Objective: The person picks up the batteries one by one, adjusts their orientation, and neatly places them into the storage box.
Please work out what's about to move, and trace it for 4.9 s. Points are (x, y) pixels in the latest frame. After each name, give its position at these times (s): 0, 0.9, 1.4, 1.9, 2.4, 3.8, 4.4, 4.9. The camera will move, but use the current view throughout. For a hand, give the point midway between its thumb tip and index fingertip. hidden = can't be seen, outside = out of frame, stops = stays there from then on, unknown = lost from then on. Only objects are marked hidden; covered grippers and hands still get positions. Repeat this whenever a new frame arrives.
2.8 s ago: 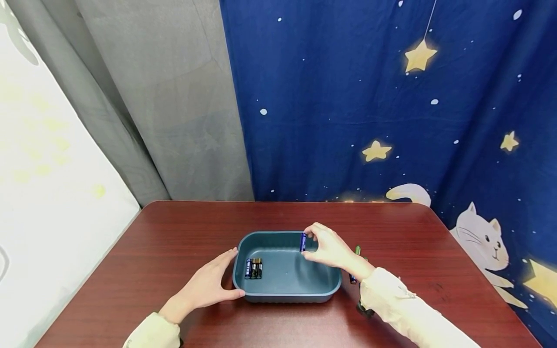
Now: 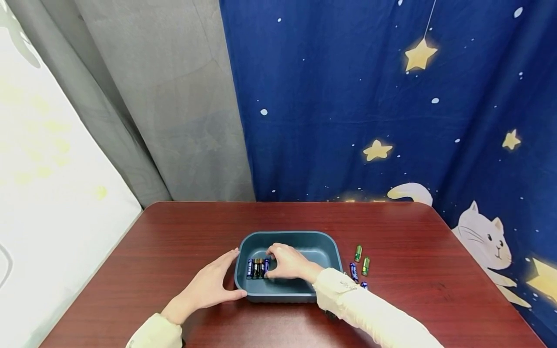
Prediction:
light green AA battery: (366, 267) (366, 267) (366, 267) (366, 267) (366, 267) (357, 248) (334, 235) (310, 237)
right hand: (261, 267) (290, 252) (326, 241) (354, 250) (365, 263) (352, 251) (329, 239) (305, 239)

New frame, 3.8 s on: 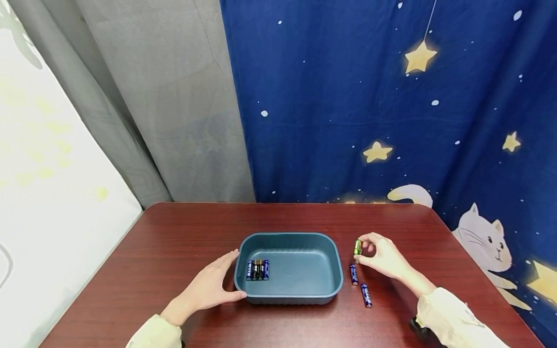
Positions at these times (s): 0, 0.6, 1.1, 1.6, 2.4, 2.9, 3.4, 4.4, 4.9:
light green AA battery: (357, 249) (334, 236) (310, 238) (292, 247) (277, 258) (272, 267) stops
right hand: (352, 252) (329, 241) (305, 241) (287, 251) (271, 262) (268, 269) (267, 272) (299, 251) (343, 248)

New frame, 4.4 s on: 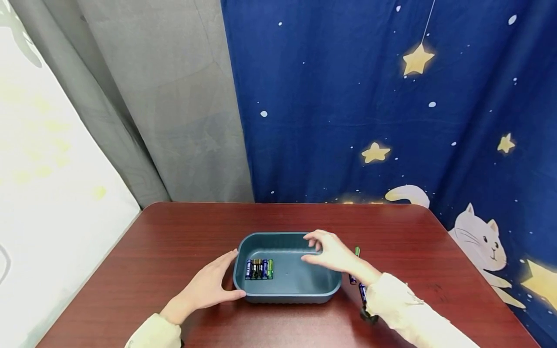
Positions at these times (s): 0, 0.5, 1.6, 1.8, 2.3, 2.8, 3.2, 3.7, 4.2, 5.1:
green AA battery: (357, 252) hidden (357, 254) (357, 254) (354, 248) (338, 239) (326, 235) (303, 243) (289, 255) (279, 266)
right hand: (298, 250) (341, 247) (352, 257) (352, 257) (349, 250) (333, 242) (320, 238) (297, 246) (282, 257) (273, 268)

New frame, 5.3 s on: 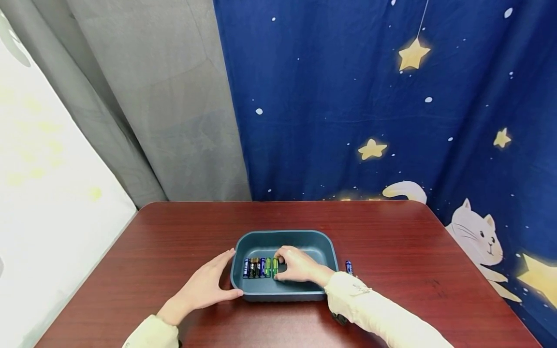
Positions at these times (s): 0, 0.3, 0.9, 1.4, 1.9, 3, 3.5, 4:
right hand: (269, 271) (268, 272) (268, 268) (278, 256) (298, 244) (345, 266) (344, 272) (343, 271)

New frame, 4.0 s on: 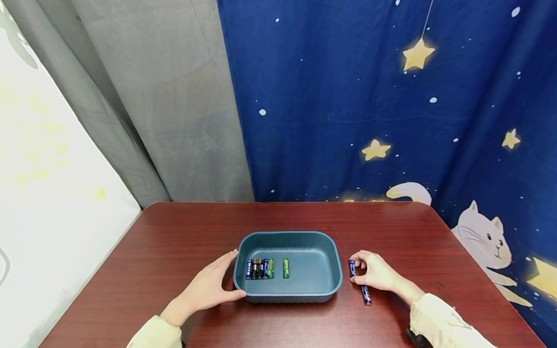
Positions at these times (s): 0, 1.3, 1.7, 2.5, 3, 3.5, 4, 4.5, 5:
green AA battery: (286, 268) (286, 268) (286, 268) (286, 268) (286, 268) (277, 269) stops
blue AA battery: (352, 270) (334, 237) (319, 241) (297, 256) (291, 264) (283, 268) stops
right hand: (346, 272) (328, 241) (313, 244) (290, 260) (285, 266) (277, 271) (273, 271) (277, 263) (302, 250)

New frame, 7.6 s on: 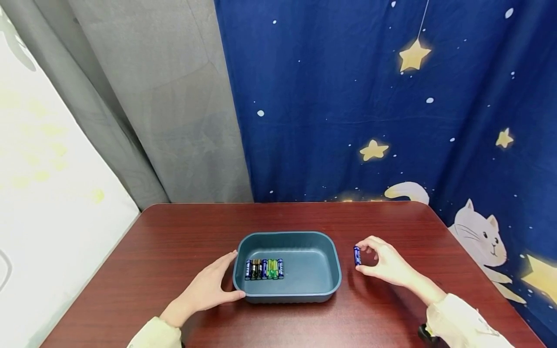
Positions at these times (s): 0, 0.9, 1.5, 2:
blue AA battery: (358, 256) (319, 247) (298, 253) (289, 260)
right hand: (352, 260) (314, 250) (293, 256) (283, 263)

